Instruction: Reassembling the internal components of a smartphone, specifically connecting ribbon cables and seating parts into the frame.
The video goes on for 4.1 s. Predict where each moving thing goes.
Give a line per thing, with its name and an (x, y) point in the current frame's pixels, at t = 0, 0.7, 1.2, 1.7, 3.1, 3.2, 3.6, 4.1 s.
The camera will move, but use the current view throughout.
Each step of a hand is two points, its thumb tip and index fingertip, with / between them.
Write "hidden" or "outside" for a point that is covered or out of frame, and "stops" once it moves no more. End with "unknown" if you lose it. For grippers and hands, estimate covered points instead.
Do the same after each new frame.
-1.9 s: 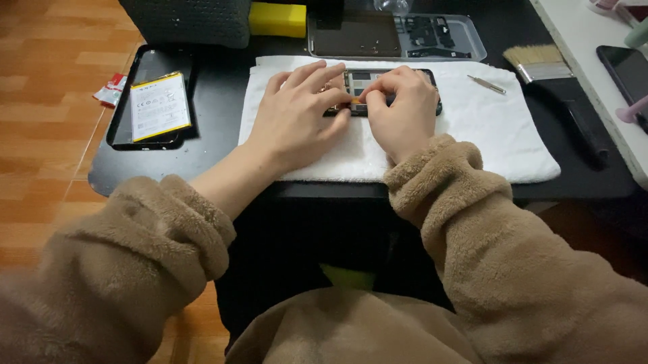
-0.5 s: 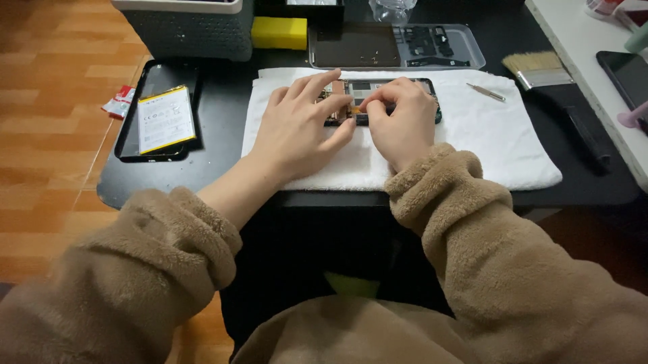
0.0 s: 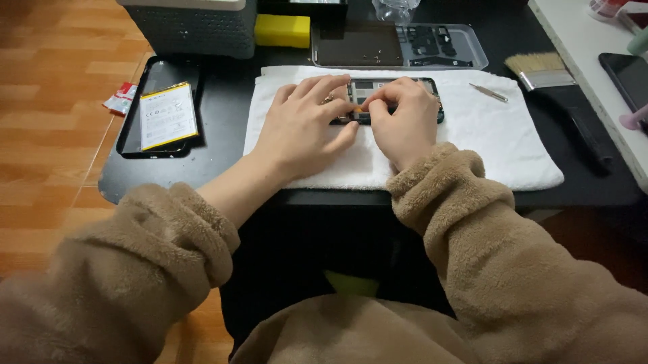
left hand: (353, 127)/(348, 114) (354, 126)/(343, 118) (342, 78)/(351, 70) (329, 76)/(344, 73) (322, 72)/(337, 64) stops
right hand: (380, 102)/(363, 107) (379, 102)/(362, 105) (378, 100)/(362, 107) (379, 100)/(362, 108) (431, 60)/(424, 53) (424, 61)/(419, 58) (418, 67)/(415, 62) (416, 71)/(416, 61)

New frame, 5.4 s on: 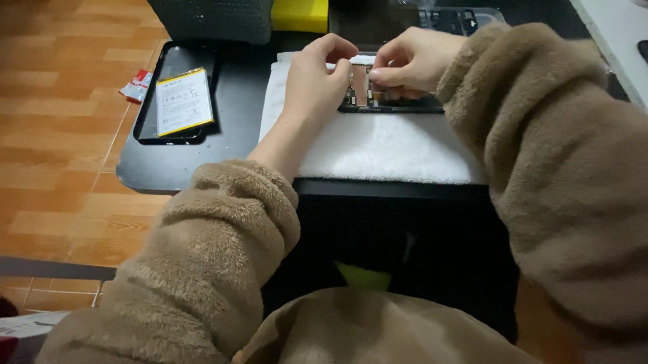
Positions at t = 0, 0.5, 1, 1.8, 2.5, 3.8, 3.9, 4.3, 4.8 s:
left hand: (344, 60)/(356, 56) (356, 71)/(362, 54) (345, 64)/(358, 53) (334, 64)/(354, 44) (337, 60)/(351, 48) (360, 72)/(338, 33) (360, 74)/(338, 33) (360, 72)/(344, 28) (358, 74)/(358, 23)
right hand: (368, 78)/(379, 92) (369, 79)/(379, 82) (369, 77)/(380, 86) (375, 75)/(380, 83) (372, 72)/(387, 82) (370, 79)/(396, 77) (367, 82)/(400, 80) (370, 81)/(405, 80) (429, 67)/(432, 70)

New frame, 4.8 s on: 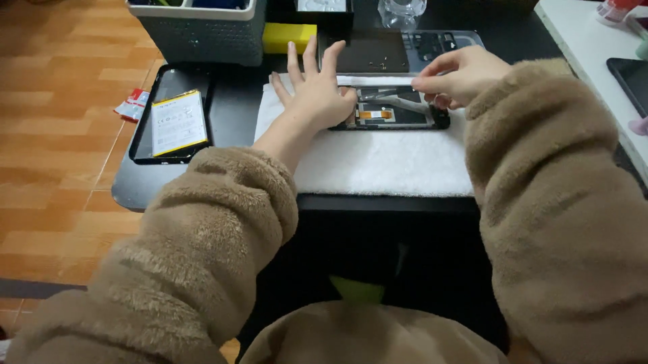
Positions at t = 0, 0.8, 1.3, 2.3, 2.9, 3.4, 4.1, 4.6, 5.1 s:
left hand: (347, 93)/(346, 47) (350, 89)/(330, 42) (348, 100)/(335, 36) (348, 105)/(341, 42) (344, 106)/(328, 36) (341, 107)/(330, 36) (345, 98)/(320, 36) (349, 97)/(321, 36) (345, 102)/(324, 36)
right hand: (413, 87)/(416, 90) (420, 88)/(423, 85) (419, 90)/(421, 89) (418, 92)/(420, 89) (432, 86)/(427, 83) (433, 86)/(427, 82) (443, 88)/(430, 91) stops

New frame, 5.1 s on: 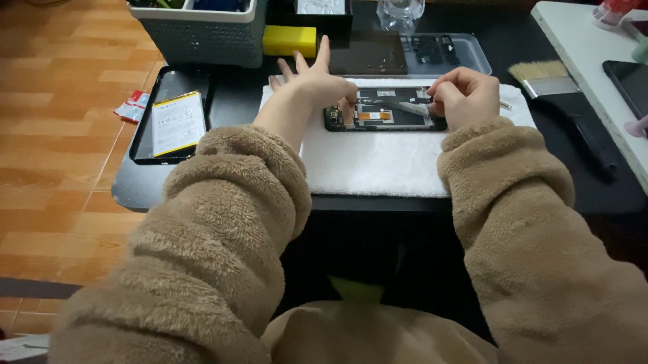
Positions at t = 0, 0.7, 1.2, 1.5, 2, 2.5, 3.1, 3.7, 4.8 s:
left hand: (344, 103)/(323, 38) (344, 102)/(324, 40) (345, 103)/(325, 41) (341, 87)/(319, 35) (299, 61)/(315, 48) (307, 62)/(323, 54) (314, 63)/(327, 56) stops
right hand: (442, 88)/(428, 94) (441, 89)/(428, 95) (440, 89)/(428, 95) (439, 90)/(431, 85) (438, 96)/(443, 104) (430, 108)/(442, 109) stops

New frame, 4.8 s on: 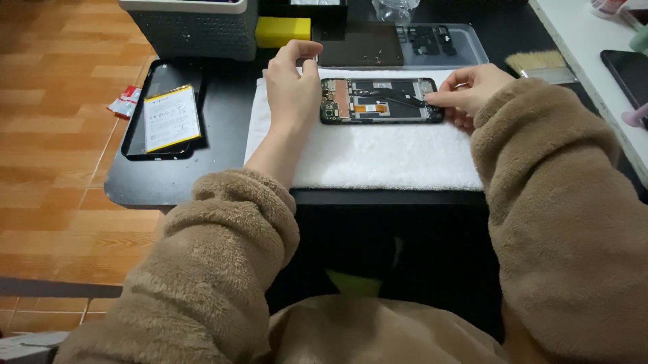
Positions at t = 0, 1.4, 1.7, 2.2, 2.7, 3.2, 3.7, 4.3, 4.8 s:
left hand: (309, 60)/(322, 51) (312, 62)/(324, 53) (325, 71)/(336, 64) (325, 76)/(336, 62) (325, 76)/(335, 62) (326, 72)/(336, 65) stops

